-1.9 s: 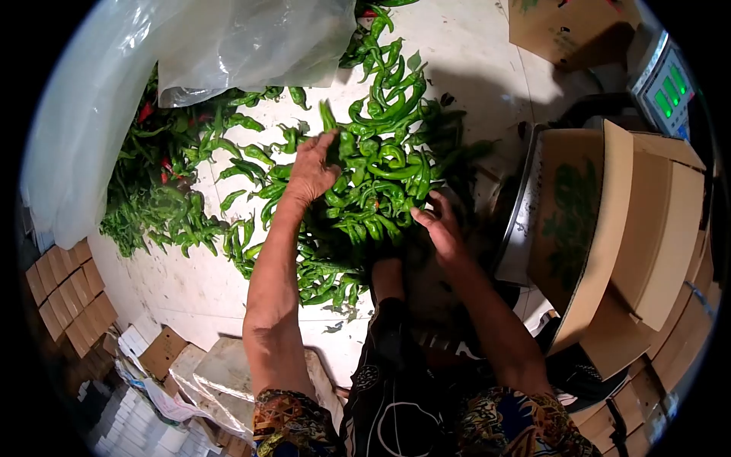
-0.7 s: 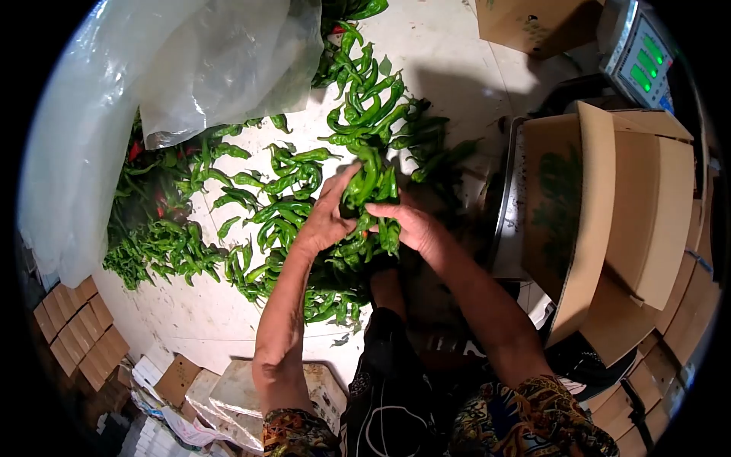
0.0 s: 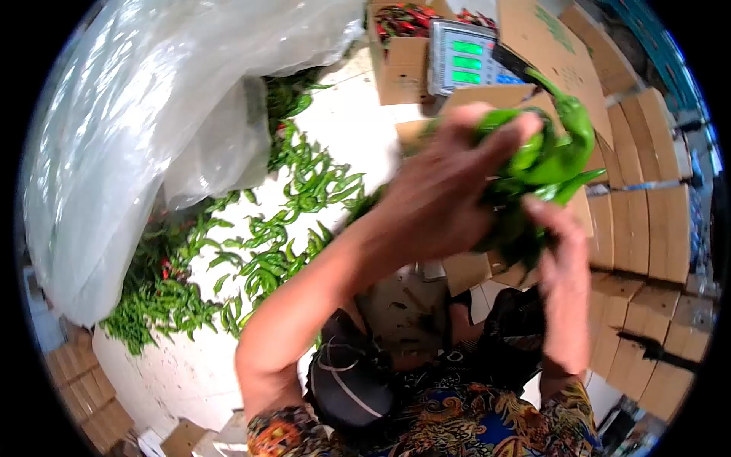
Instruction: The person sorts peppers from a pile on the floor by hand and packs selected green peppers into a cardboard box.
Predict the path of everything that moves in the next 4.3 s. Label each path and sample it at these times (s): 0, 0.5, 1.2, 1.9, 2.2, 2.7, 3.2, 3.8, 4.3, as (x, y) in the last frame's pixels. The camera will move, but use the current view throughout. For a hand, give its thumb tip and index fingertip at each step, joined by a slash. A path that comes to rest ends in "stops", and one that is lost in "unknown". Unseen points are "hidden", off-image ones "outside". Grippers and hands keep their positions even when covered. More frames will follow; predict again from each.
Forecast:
bunch of green peppers: (535, 169) (471, 181) hidden hidden hidden hidden hidden hidden hidden
green pepper: hidden hidden hidden (327, 199) (327, 201) (326, 229) hidden hidden hidden
bunch of green peppers: (314, 177) (314, 177) (332, 201) (338, 202) (330, 201) (330, 201) (330, 201) (330, 201) (337, 202)
left hand: (490, 204)/(524, 128) (320, 194)/(317, 177) (309, 196)/(299, 186) (325, 210)/(309, 187) (333, 212)/(328, 208) (317, 222)/(314, 221) (217, 413)/(216, 409) (296, 253)/(288, 238) (312, 205)/(309, 182)
right hand: (523, 201)/(511, 166) (372, 307)/(368, 284) (365, 217)/(367, 195) (354, 205)/(358, 193) (350, 210)/(355, 198) (344, 238)/(340, 230) (381, 239)/(381, 228) (373, 238)/(370, 222) (349, 202)/(352, 197)

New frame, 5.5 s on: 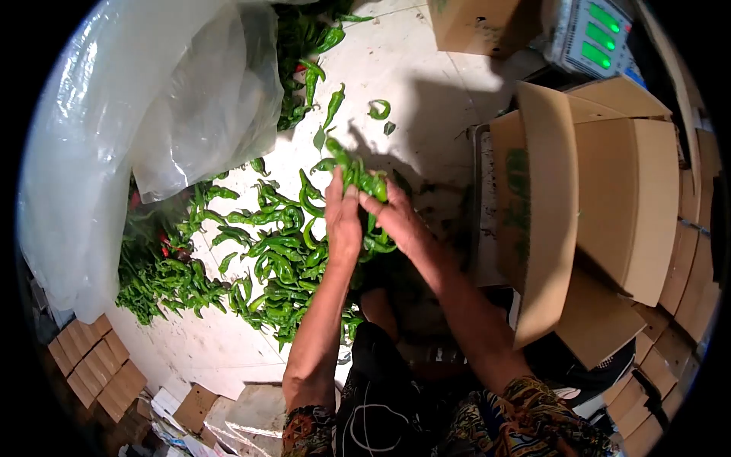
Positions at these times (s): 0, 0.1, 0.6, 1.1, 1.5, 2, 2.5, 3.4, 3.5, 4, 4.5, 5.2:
bunch of green peppers: (363, 183) (344, 190) (645, 243) (587, 264) hidden hidden hidden hidden hidden hidden hidden hidden
bunch of green peppers: hidden hidden (317, 281) (317, 281) (317, 281) (324, 261) (328, 251) (307, 292) (331, 325) (656, 265) (635, 222) (586, 206)
long curved green pepper: hidden hidden hidden hidden hidden hidden hidden (250, 230) (255, 280) hidden hidden (688, 244)
left hand: (351, 189)/(335, 169) (341, 206)/(323, 179) (634, 305)/(656, 255) (308, 332)/(280, 316) (337, 314)/(285, 291) (334, 301)/(287, 261) (341, 288)/(296, 249) (304, 339)/(258, 299) (322, 383)/(261, 355) unknown
right hand: (360, 194)/(364, 173) (354, 215)/(364, 181) (637, 285)/(665, 238) (430, 365)/(427, 343) (392, 272)/(385, 232) (367, 274)/(363, 230) (346, 257)/(344, 230) (321, 376)/(296, 318) (357, 453)/(321, 377) (664, 384)/(675, 340) (675, 342)/(682, 294) (651, 304)/(676, 249)

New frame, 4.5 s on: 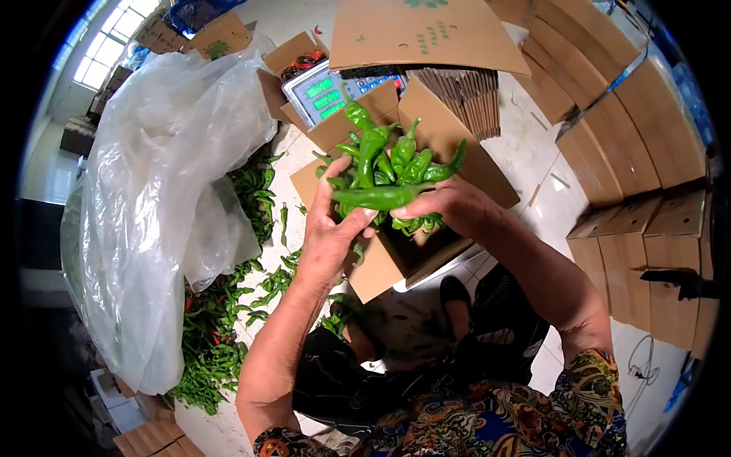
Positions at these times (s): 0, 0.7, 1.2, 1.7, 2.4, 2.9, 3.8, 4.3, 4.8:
bunch of green peppers: (391, 174) (388, 190) (402, 180) (402, 180) (402, 180) (402, 180) hidden hidden hidden
long curved green pepper: (360, 119) (367, 155) (347, 167) (363, 169) (362, 178) (196, 339) hidden hidden hidden
bunch of green peppers: hidden hidden hidden hidden hidden (303, 303) (303, 303) (303, 303) (321, 284)
left hand: (372, 202)/(349, 162) (368, 181)/(381, 165) (326, 158)/(359, 160) (347, 166)/(383, 154) (351, 181)/(364, 163) (213, 352)/(209, 343) (329, 426)/(313, 420) (343, 337)/(315, 344) (293, 287)/(280, 273)
right hand: (403, 211)/(379, 182) (393, 209)/(387, 162) (412, 189)/(414, 158) (399, 206)/(396, 197) (401, 211)/(397, 193) (385, 206)/(380, 193) (374, 334)/(370, 326) (384, 317)/(385, 309) (366, 290)/(364, 274)

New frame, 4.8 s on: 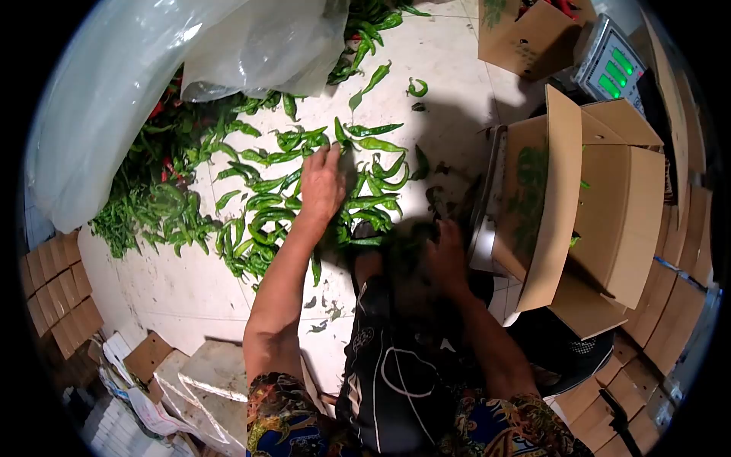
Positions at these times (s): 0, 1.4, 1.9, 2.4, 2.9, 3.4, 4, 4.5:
bunch of green peppers: (354, 183) (332, 194) (334, 195) (346, 196) (357, 190) (406, 174) (604, 225) hidden
left hand: (340, 176)/(338, 146) (314, 194)/(291, 162) (318, 197)/(303, 168) (329, 203)/(319, 175) (353, 194)/(346, 163) (417, 247)/(406, 135) (550, 243)/(559, 198) (255, 264)/(237, 257)
right hand: (430, 241)/(439, 222) (391, 214)/(380, 181) (375, 208)/(371, 199) (381, 204)/(388, 172) (365, 198)/(359, 174) (434, 235)/(453, 152) (625, 288)/(654, 254) (407, 271)/(414, 231)

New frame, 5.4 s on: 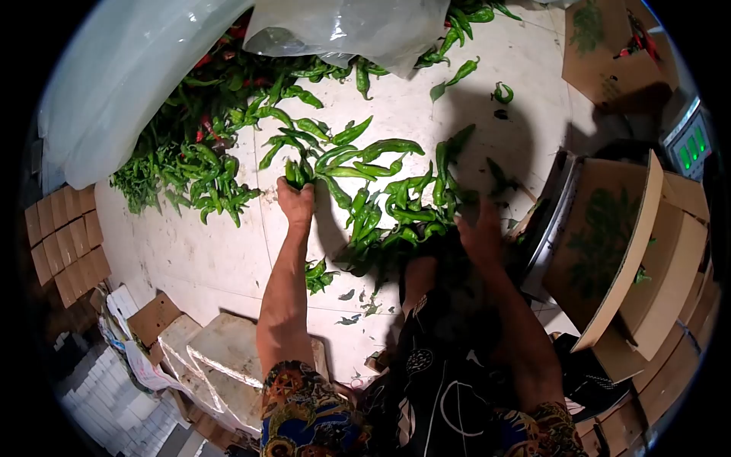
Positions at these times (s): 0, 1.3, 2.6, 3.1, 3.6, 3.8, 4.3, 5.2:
bunch of green peppers: (354, 189) (407, 194) (448, 195) (656, 296) hidden hidden hidden hidden
bunch of green peppers: hidden hidden hidden (397, 247) (397, 247) (391, 243) (399, 214) (399, 214)
left hand: (309, 184)/(293, 180) (384, 159)/(380, 127) (465, 229)/(440, 155) (664, 304)/(675, 247) (295, 270)/(276, 272) (328, 252)/(313, 251) (325, 165)/(313, 153) (359, 125)/(348, 102)
right hand: (458, 219)/(480, 196) (468, 213)/(476, 195) (465, 220)/(481, 180) (669, 315)/(683, 296) (474, 292)/(485, 268) (449, 258)/(459, 235) (486, 191)/(503, 171) (492, 194)/(499, 176)

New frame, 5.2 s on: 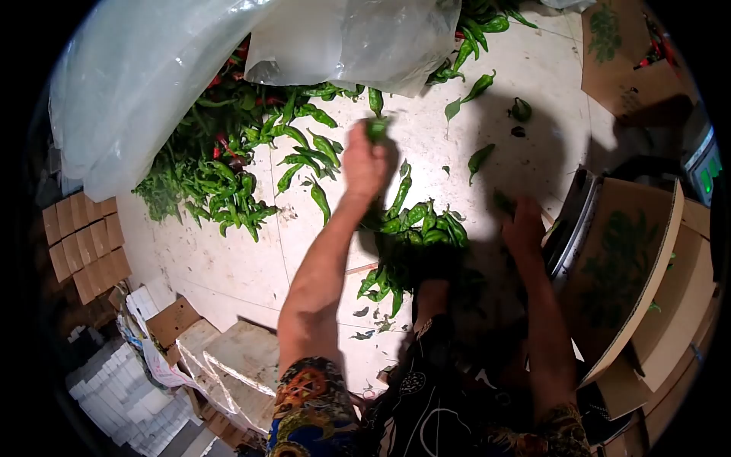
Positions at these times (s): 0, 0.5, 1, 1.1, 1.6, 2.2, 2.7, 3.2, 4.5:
bunch of green peppers: (413, 234) (419, 235) (406, 234) (405, 234) (418, 230) (427, 226) (508, 274) (657, 287) (657, 287)
left hand: (372, 147)/(360, 123) (330, 146)/(302, 142) (365, 235)/(360, 198) (364, 240)/(357, 201) (405, 249)/(392, 208) (432, 253)/(417, 197) (562, 436)/(602, 285) unknown
right hand: (508, 216)/(515, 198) (474, 237)/(483, 227) (454, 243)/(466, 230) (451, 243)/(463, 232) (439, 248)/(444, 216) (438, 237)/(447, 203) (588, 409)/(663, 333) (691, 341)/(693, 318) (475, 277)/(479, 264)

